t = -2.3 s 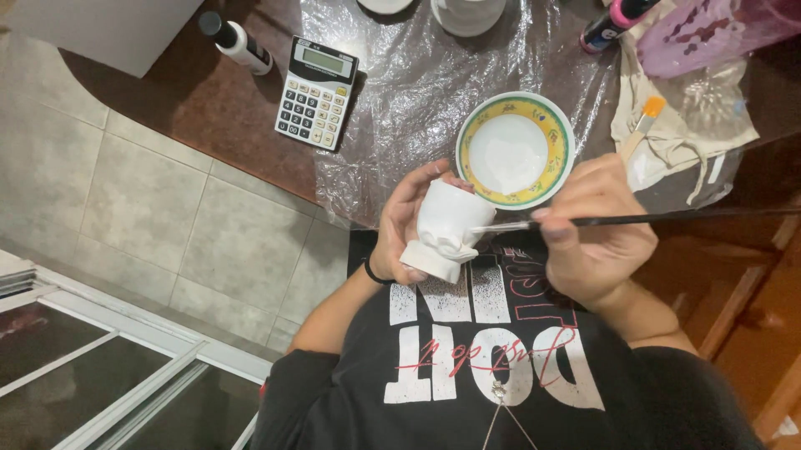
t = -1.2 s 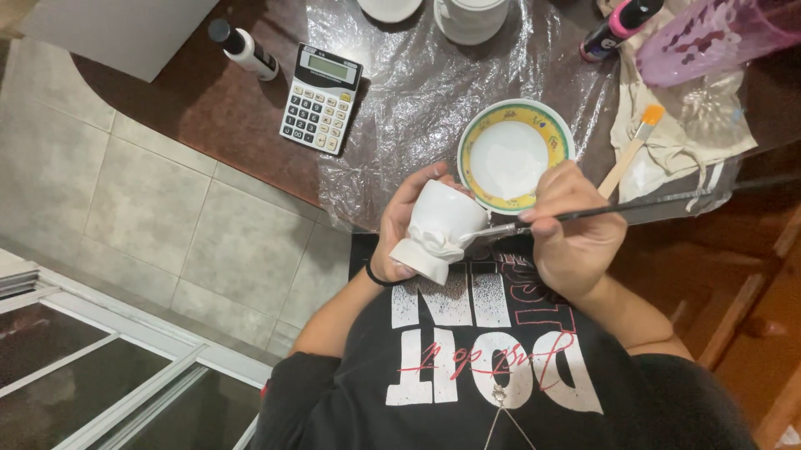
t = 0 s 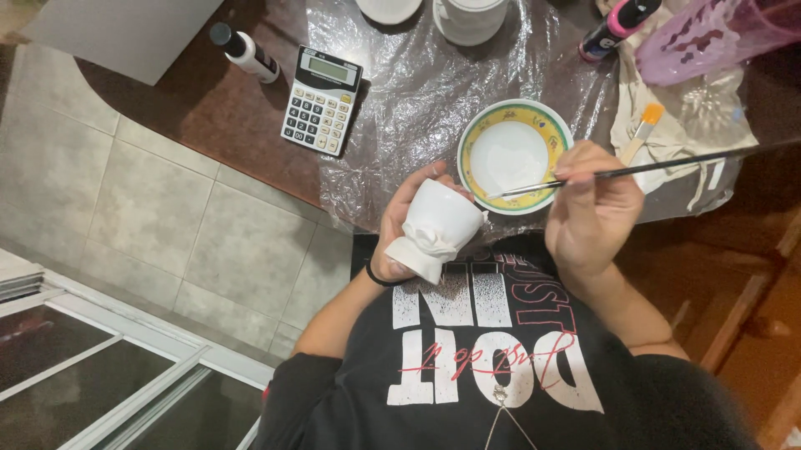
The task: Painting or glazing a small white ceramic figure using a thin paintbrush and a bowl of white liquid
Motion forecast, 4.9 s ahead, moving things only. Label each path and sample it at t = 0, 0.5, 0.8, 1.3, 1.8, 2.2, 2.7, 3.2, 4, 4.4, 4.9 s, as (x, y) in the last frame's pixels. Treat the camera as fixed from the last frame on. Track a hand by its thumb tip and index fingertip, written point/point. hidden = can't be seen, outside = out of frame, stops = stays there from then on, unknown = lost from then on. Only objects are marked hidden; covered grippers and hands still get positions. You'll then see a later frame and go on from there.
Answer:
thin black paintbrush: (619, 171) (604, 262) (601, 253) (595, 242) (595, 287) (595, 289) (599, 287) (585, 296) (547, 347) (548, 345) (610, 229)
right hand: (586, 175)/(568, 180) (540, 262)/(526, 247) (537, 259)/(517, 247) (522, 255)/(503, 246) (523, 292)/(508, 269) (520, 294)/(505, 273) (536, 292)/(520, 272) (528, 296)/(510, 275) (496, 330)/(501, 305) (489, 328)/(495, 306) (566, 228)/(544, 228)

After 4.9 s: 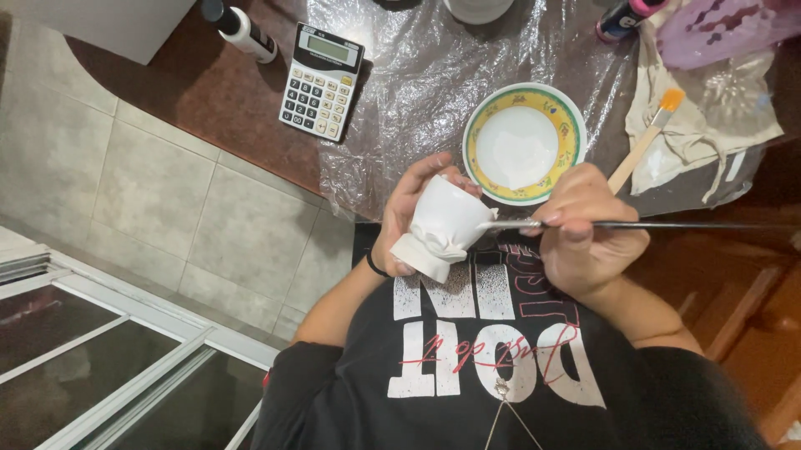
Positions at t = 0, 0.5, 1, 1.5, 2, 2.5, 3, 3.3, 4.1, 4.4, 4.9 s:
white ceramic figure pot: (443, 226) (446, 226) (447, 226) (458, 229) (465, 230) (469, 233) (471, 234) (472, 235) (472, 235) (472, 235) (427, 240)
thin black paintbrush: (619, 225) (634, 228) (622, 233) (624, 245) (654, 211) (651, 199) (621, 220) (614, 209) (612, 314) (615, 313) (659, 258)
left hand: (408, 268)/(446, 158) (411, 269)/(447, 157) (415, 273)/(445, 156) (430, 276)/(448, 158) (442, 284)/(448, 161) (448, 287)/(450, 166) (452, 290)/(450, 167) (454, 289)/(452, 167) (454, 289)/(450, 168) (454, 289)/(450, 169) (430, 211)/(457, 163)
right hand: (573, 224)/(549, 222) (598, 223)/(573, 225) (572, 226)/(550, 226) (564, 242)/(543, 237) (610, 204)/(586, 203) (585, 189)/(570, 196) (521, 224)/(523, 228) (508, 220)/(509, 222) (547, 292)/(531, 261) (544, 294)/(529, 265) (670, 273)/(655, 251)

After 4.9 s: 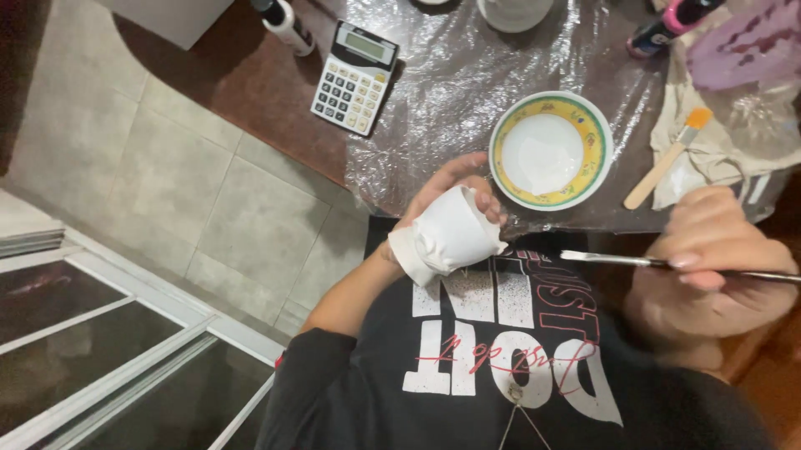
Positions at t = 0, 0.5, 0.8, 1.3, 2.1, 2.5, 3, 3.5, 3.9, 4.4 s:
white ceramic figure pot: (446, 235) (450, 237) (458, 233) (464, 230) (469, 235) (472, 238) (471, 238) stops
thin black paintbrush: (686, 266) (673, 174) (650, 173) (687, 203) (655, 215) (651, 196) (666, 232) (660, 243) (656, 238) (662, 222)
left hand: (452, 206)/(482, 160) (431, 285)/(374, 252) (432, 286)/(416, 310) (417, 292)/(423, 291) (427, 289)/(433, 295) (433, 290)/(443, 297) (432, 296)/(437, 298) (420, 297)/(424, 293) stops
right hand: (698, 281)/(680, 259) (609, 172)/(604, 173) (579, 173)/(585, 174) (669, 210)/(627, 209) (593, 223)/(571, 223) (587, 208)/(573, 207) (626, 239)/(594, 229) (648, 241)/(620, 236) (639, 233)/(610, 231) (647, 217)/(610, 220)

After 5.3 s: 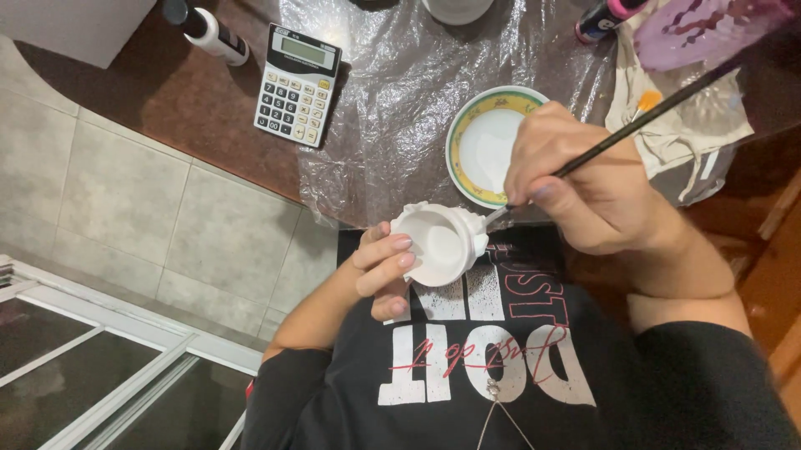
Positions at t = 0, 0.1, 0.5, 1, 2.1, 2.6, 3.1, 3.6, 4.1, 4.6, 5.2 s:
white ceramic figure pot: (437, 243) (437, 240) (437, 241) (437, 240) (386, 215) (392, 208) (419, 211) (417, 208) (415, 209) stops
thin black paintbrush: (601, 146) (586, 128) (582, 123) (599, 142) (621, 162) (622, 162) (594, 289) (614, 229) (598, 214) (606, 204) (606, 210)
left hand: (394, 301)/(398, 301) (394, 301)/(398, 303) (396, 298)/(398, 301) (394, 300)/(398, 301) (330, 242)/(423, 137) (401, 170)/(459, 149) (375, 230)/(438, 136) (366, 233)/(433, 136) (360, 232)/(438, 142) (358, 227)/(438, 138) (358, 225)/(438, 138)
right hand: (540, 184)/(518, 196) (510, 190)/(500, 201) (498, 193)/(490, 204) (507, 200)/(498, 207) (553, 164)/(542, 165) (562, 162)/(561, 170) (604, 309)/(565, 276) (594, 220)/(565, 219) (576, 211)/(549, 217) (579, 204)/(554, 211) (573, 206)/(546, 209)

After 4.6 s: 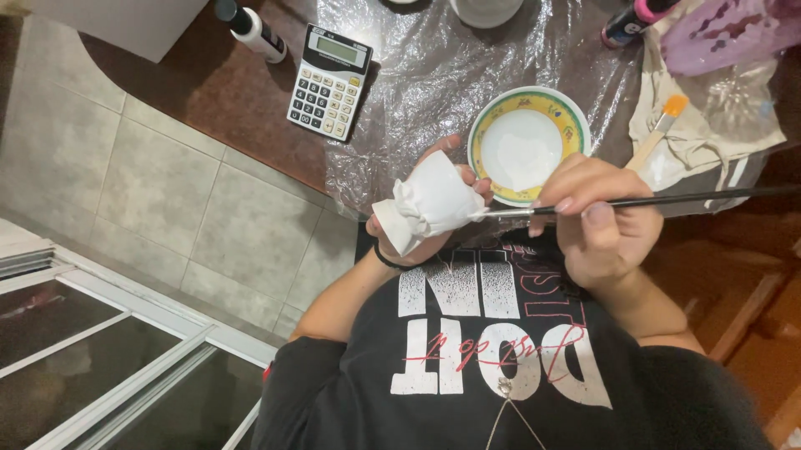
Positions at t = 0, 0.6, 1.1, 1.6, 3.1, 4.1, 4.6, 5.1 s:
thin black paintbrush: (619, 202) (620, 209) (619, 210) (613, 185) (585, 280) (610, 302) (581, 284) (567, 266)
left hand: (375, 221)/(456, 140) (375, 219)/(456, 140) (379, 220)/(457, 140) (378, 221)/(457, 139) (418, 265)/(424, 137) (408, 257)/(427, 138) stops
right hand: (592, 202)/(568, 209) (586, 204)/(559, 208) (587, 209)/(563, 213) (598, 183)/(575, 195) (560, 269)/(540, 251) (565, 280)/(539, 263) (547, 262)/(522, 251) (543, 262)/(529, 235)

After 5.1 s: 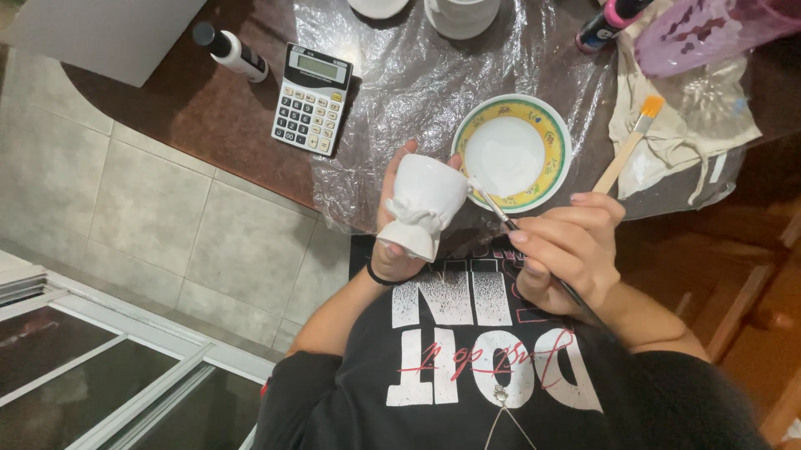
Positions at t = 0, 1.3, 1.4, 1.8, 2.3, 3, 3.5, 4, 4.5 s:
white ceramic figure pot: (422, 205) (422, 201) (421, 201) (422, 202) (421, 204) (435, 216) (438, 224) (395, 170) (386, 178)
thin black paintbrush: (551, 269) (551, 270) (553, 272) (550, 273) (545, 274) (637, 201) (621, 192) (624, 233) (610, 147)
left hand: (396, 261)/(409, 148) (386, 259)/(407, 150) (385, 259)/(406, 150) (386, 256)/(409, 149) (385, 254)/(410, 148) (415, 268)/(412, 149) (412, 277)/(413, 154) (333, 190)/(401, 144) (340, 197)/(394, 161)
right hand: (527, 266)/(512, 239) (531, 264)/(512, 244) (535, 269)/(517, 247) (531, 267)/(514, 246) (523, 262)/(506, 245) (633, 199)/(600, 193) (595, 195)/(567, 193) (583, 227)/(573, 206) (541, 164)/(540, 161)

